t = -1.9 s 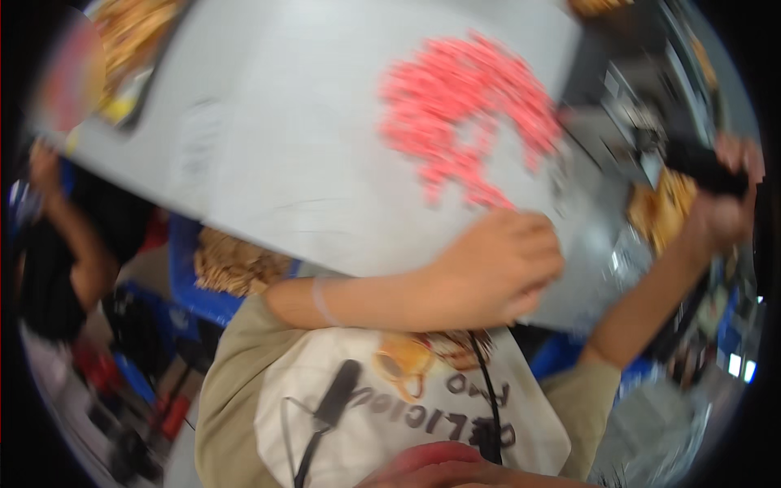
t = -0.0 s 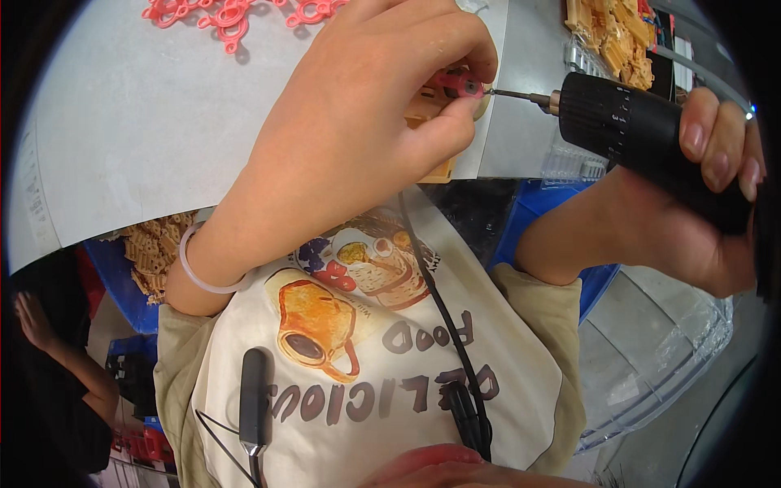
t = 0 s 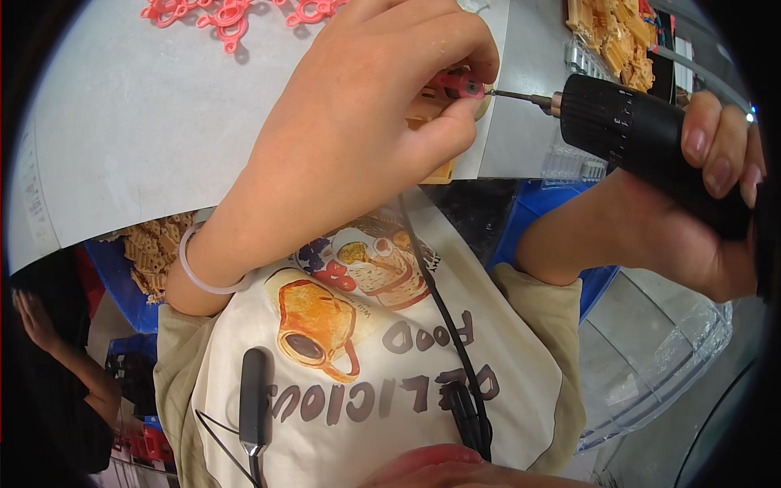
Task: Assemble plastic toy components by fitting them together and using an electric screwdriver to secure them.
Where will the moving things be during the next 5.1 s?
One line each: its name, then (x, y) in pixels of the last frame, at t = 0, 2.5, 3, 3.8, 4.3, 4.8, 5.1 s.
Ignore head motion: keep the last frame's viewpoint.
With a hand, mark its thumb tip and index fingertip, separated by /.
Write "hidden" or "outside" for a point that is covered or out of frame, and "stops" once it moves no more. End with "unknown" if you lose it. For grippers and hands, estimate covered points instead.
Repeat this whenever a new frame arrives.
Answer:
tan toy housing with pink ring: (437, 116) (435, 135) (459, 104) (446, 105) (456, 103) (457, 107) (460, 100)
left hand: (467, 107)/(472, 71) (419, 137)/(436, 110) (452, 114)/(464, 86) (451, 100)/(478, 77) (445, 99)/(483, 78) (453, 102)/(482, 76) (465, 119)/(480, 72)

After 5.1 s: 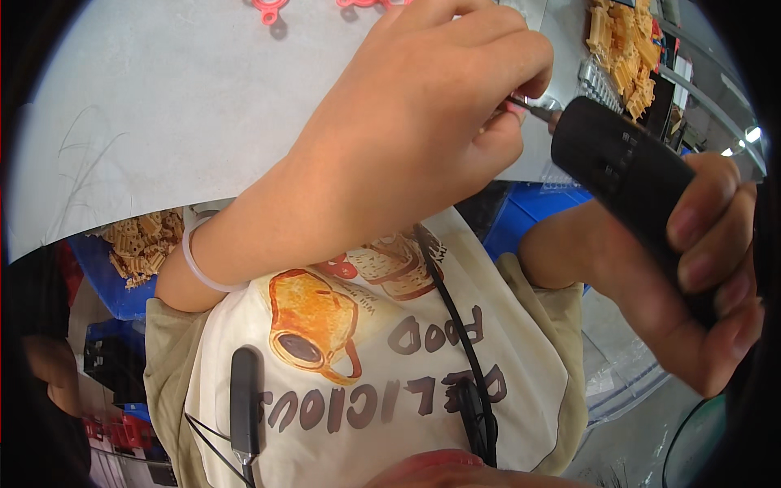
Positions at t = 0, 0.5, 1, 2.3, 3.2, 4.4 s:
black electric screwdriver: hidden hidden (671, 221) (560, 49) stops
tan plastic toy housing: hidden hidden hidden (626, 3) (526, 73) (434, 132)

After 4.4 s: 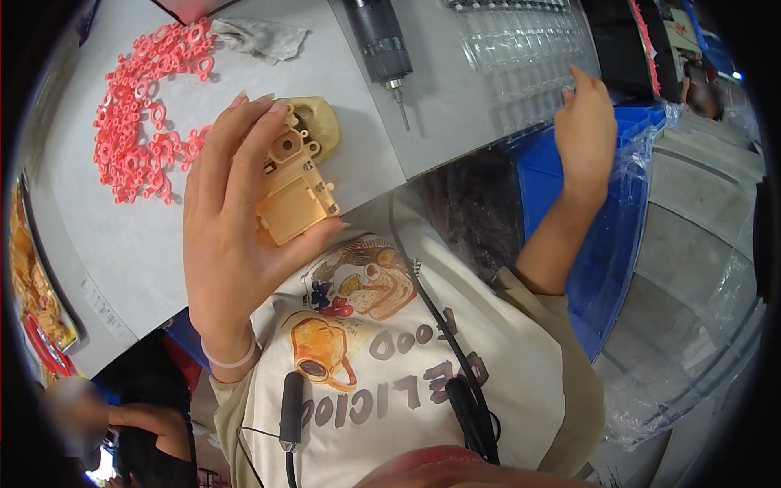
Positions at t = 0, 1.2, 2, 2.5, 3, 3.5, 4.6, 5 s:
tan plastic toy housing: (290, 185) (297, 185) (306, 201) (305, 192) (304, 184) (292, 189) (299, 192) (308, 190)
small gray motor: hidden (277, 127) hidden hidden (296, 139) (281, 144) (296, 131) (290, 134)
pink plastic ring bracket: hidden hidden (192, 77) (200, 65) (232, 44) (263, 91) (304, 130) (290, 135)
left hand: (329, 221)/(282, 113) (343, 217)/(254, 88) (326, 207)/(263, 91) unknown
right hand: (568, 92)/(567, 72) (306, 145)/(274, 138) (331, 147)/(302, 143) (204, 67)/(184, 66) (234, 50)/(270, 24) (250, 90)/(292, 47) (312, 140)/(313, 107) outside

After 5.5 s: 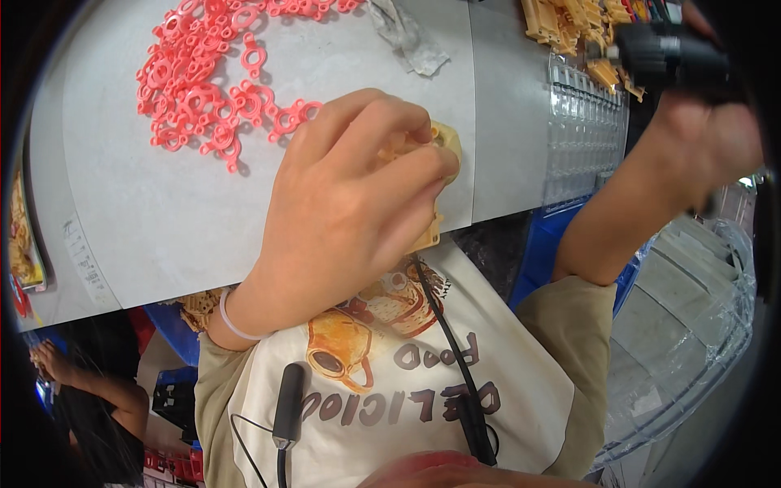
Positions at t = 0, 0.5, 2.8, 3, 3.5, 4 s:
black electric screwdriver: (677, 59) hidden (670, 36) (639, 184) (600, 178) (589, 194)
tan plastic toy housing: (421, 207) (429, 202) (429, 223) (406, 236) (407, 224) (408, 225)
small gray motor: hidden hidden (434, 173) (417, 179) (423, 169) (423, 172)
pink plastic ring bracket: hidden hidden (429, 175) (411, 182) (417, 172) (417, 175)
left hand: (409, 184)/(435, 164) (414, 208)/(445, 178) (423, 182)/(433, 156) (404, 192)/(412, 170) (411, 186)/(422, 167) (411, 184)/(422, 168)

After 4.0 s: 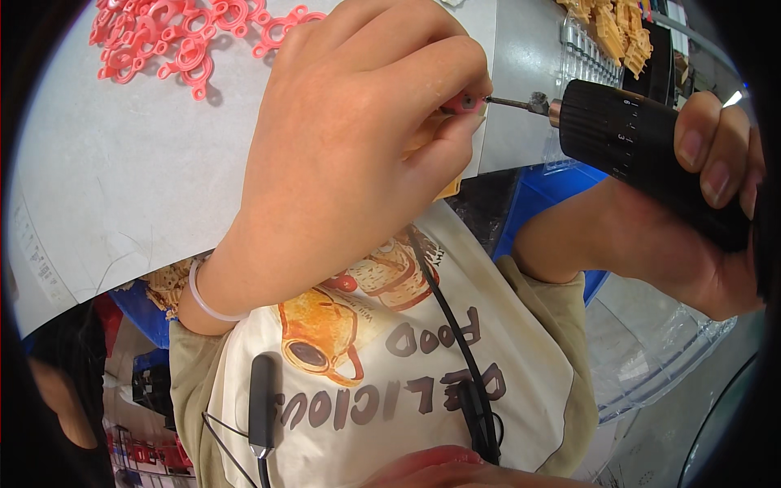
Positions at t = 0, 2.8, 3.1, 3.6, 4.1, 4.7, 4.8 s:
black electric screwdriver: (644, 144) hidden hidden (699, 50) (682, 191) (642, 161) (644, 162)
tan plastic toy housing: (444, 165) hidden hidden (425, 169) (432, 166) (440, 154) (441, 153)
small gray motor: (467, 101) hidden hidden hidden (464, 131) hidden hidden
pink plastic ring bracket: (460, 104) hidden hidden hidden (457, 133) (470, 128) (469, 127)
left hand: (446, 117)/(472, 94) (416, 212)/(434, 191) (440, 204)/(465, 182) (426, 211)/(448, 189) (437, 146)/(451, 118) (447, 136)/(471, 106) (451, 136)/(477, 110)

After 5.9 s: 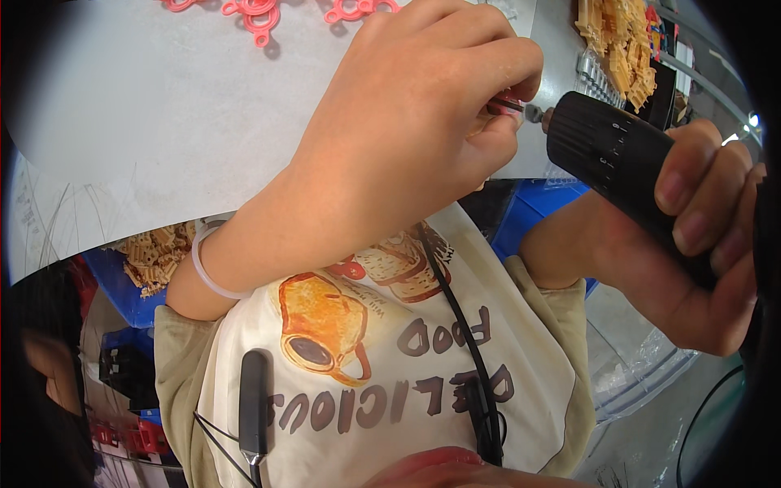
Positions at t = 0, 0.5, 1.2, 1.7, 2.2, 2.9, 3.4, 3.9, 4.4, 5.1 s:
black electric screwdriver: (628, 165) (684, 177) (667, 182) (594, 39) (573, 41) stops
pink plastic ring bracket: (504, 104) (502, 75) hidden hidden hidden hidden hidden hidden hidden hidden
tan plastic toy housing: hidden hidden hidden hidden hidden outside (667, 38) (480, 107) (448, 115) (442, 115)
left hand: (487, 111)/(515, 85) (484, 100)/(501, 59) unknown
right hand: (750, 318)/(741, 265) (754, 286)/(749, 248) (701, 189)/(714, 146) (568, 23)/(610, 18) unknown

